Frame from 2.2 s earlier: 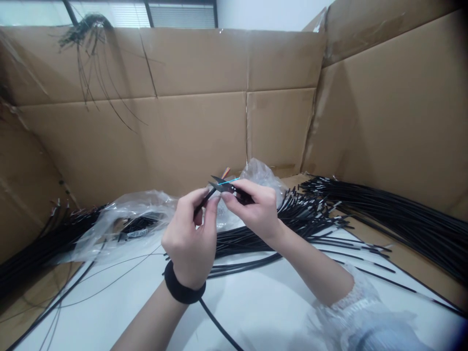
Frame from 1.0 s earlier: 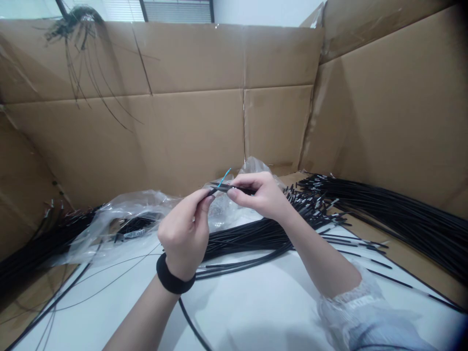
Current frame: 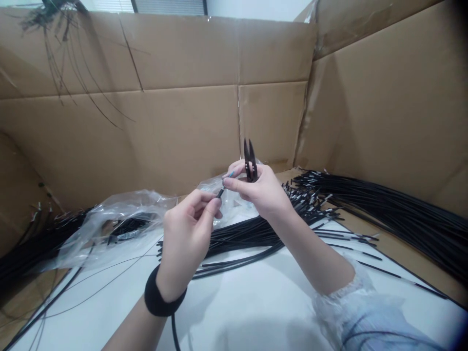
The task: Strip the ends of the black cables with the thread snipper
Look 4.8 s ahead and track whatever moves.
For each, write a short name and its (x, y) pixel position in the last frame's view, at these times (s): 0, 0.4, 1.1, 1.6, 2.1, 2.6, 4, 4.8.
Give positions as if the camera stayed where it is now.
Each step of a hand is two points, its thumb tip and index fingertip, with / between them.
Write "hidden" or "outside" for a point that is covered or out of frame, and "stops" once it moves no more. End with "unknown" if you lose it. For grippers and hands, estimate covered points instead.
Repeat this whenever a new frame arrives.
black thread snipper: (250, 163) (286, 140) (250, 180) (197, 214) (287, 161) (292, 199) (193, 214) (199, 206)
black cable: (174, 324) (181, 292) (201, 298) (218, 289) (275, 170) (254, 222) (228, 253) (225, 256)
left hand: (219, 201)/(219, 208) (212, 200)/(210, 205) (193, 193)/(189, 178) (161, 157)/(143, 136) (190, 298)/(190, 256) (186, 244)/(190, 251) (176, 230)/(176, 234) (184, 221)/(184, 222)
right hand: (218, 184)/(230, 180) (261, 148)/(262, 149) (240, 183)/(240, 198) (192, 218)/(195, 222) (277, 160)/(279, 163) (284, 206)/(286, 214) (179, 226)/(178, 224) (182, 213)/(188, 219)

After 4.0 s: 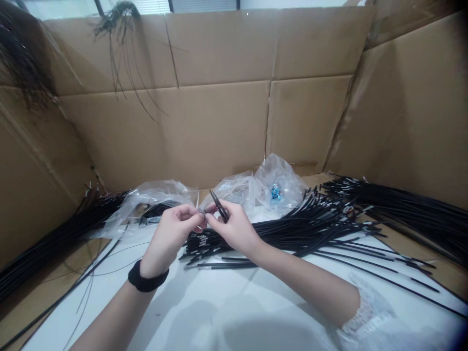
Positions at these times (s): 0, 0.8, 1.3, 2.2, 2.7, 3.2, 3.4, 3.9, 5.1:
black thread snipper: (220, 207) (227, 200) (230, 200) (225, 203) (223, 204) (222, 204) (224, 205) (228, 200) (240, 209)
black cable: (252, 250) (251, 252) (248, 254) (249, 254) (250, 255) (249, 255) (250, 256) (253, 252) (261, 269)
left hand: (204, 220)/(203, 223) (213, 212)/(211, 213) (212, 210)/(209, 213) (211, 217)/(210, 225) (212, 219)/(213, 227) (213, 212)/(212, 220) (215, 218)/(216, 228) (212, 216)/(217, 221) (228, 223)/(215, 231)
right hand: (207, 216)/(206, 215) (212, 204)/(215, 211) (206, 207)/(216, 213) unknown

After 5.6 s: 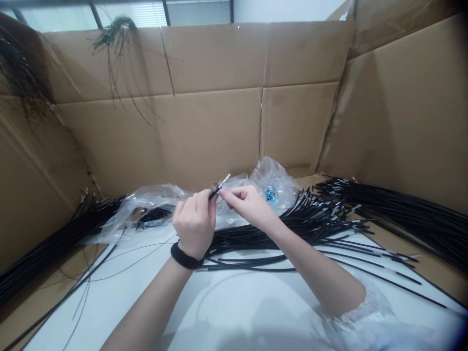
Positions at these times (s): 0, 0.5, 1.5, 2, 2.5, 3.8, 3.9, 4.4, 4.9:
black thread snipper: (225, 191) (233, 188) (246, 185) (231, 196) (230, 198) (233, 198) (230, 198) (230, 199) (235, 189)
black cable: (238, 270) (231, 318) (233, 296) (233, 286) (232, 286) (218, 296) stops
left hand: (216, 200)/(213, 194) (224, 190)/(226, 201) (214, 199)/(217, 199) (215, 208)/(218, 203) (216, 210)/(219, 204) (215, 206)/(217, 211) (215, 206)/(218, 210) (217, 205)/(218, 209) (215, 203)/(218, 204)
right hand: (220, 190)/(234, 209) (227, 190)/(240, 205) (241, 188)/(243, 192) (227, 199)/(236, 201) (226, 201)/(236, 203) (229, 202)/(238, 206) (228, 203)/(237, 205) (227, 202)/(239, 205) (222, 192)/(229, 198)

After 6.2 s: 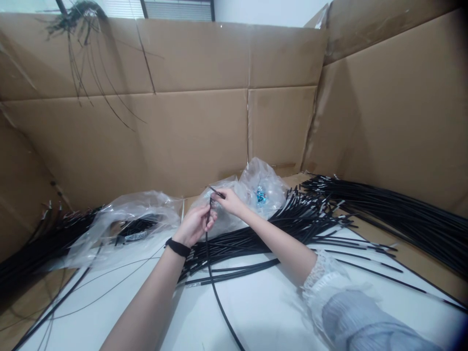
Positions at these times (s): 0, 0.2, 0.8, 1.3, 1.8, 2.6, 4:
black thread snipper: (218, 193) (212, 200) (214, 202) (219, 192) (212, 202) (221, 205) (215, 210)
black cable: (216, 297) (205, 301) (203, 302) (204, 304) (199, 307) (205, 303) (205, 303)
left hand: (212, 206)/(216, 209) (212, 208)/(216, 212) (208, 208)/(214, 213) (207, 207)/(213, 209) (209, 215)/(214, 215) (210, 210)/(214, 214) (211, 211)/(212, 221)
right hand: (211, 196)/(214, 202) (214, 204)/(213, 206) (216, 207)/(213, 205) (212, 199)/(215, 204) (213, 205)/(213, 206) (217, 207)/(223, 209) (211, 210)/(219, 216)

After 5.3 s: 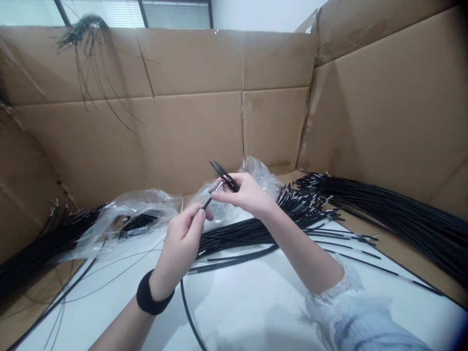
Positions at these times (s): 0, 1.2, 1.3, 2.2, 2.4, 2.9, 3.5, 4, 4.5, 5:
black thread snipper: (226, 177) (226, 178) (224, 179) hidden hidden (239, 168) (218, 186) (217, 187) (217, 186) (219, 194)
black cable: (185, 304) (184, 302) (183, 303) (179, 292) (187, 292) (193, 294) (183, 308) (186, 307) (185, 310) (189, 315)
left hand: (205, 212)/(210, 221) (205, 206)/(214, 218) (205, 207)/(211, 216) (206, 210)/(209, 215) (199, 205)/(204, 212) (199, 203)/(204, 217) (206, 205)/(209, 210) (203, 202)/(207, 207) (209, 206)/(210, 210) (199, 205)/(205, 206)
right hand: (210, 194)/(213, 194) (206, 191)/(220, 198) (210, 188)/(223, 195) (256, 191)/(258, 190) (256, 189)/(259, 188) (226, 172)/(230, 183) (205, 197)/(207, 197) (201, 199)/(203, 203) (202, 199)/(207, 205) (199, 202)/(201, 205)

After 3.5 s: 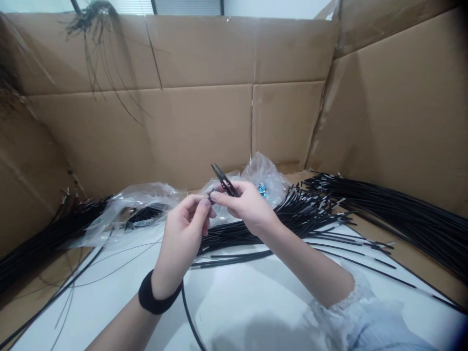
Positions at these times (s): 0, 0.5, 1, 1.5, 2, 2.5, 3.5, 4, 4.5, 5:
black thread snipper: (225, 182) (224, 183) (224, 183) (225, 191) (210, 220) (211, 222) (219, 196) (219, 199) (227, 200) (255, 165)
black cable: (185, 306) (188, 305) (187, 309) (191, 313) (191, 314) (196, 313) (185, 321) (164, 332) (149, 329) (155, 326)
left hand: (212, 202)/(215, 207) (209, 199)/(212, 204) (215, 203)/(215, 207) (204, 201)/(211, 203) (198, 207)/(195, 217) (208, 209)/(211, 218) (204, 207)/(209, 201) (198, 212)/(198, 196) (207, 206)/(210, 223) (207, 203)/(207, 215)
right hand: (211, 193)/(213, 194) (207, 195)/(209, 199) (208, 195)/(213, 201) (204, 199)/(207, 202) (207, 221)/(203, 216) (213, 212)/(206, 205) (208, 203)/(213, 204) (207, 206)/(214, 211) (218, 208)/(225, 214) (229, 178)/(243, 187)

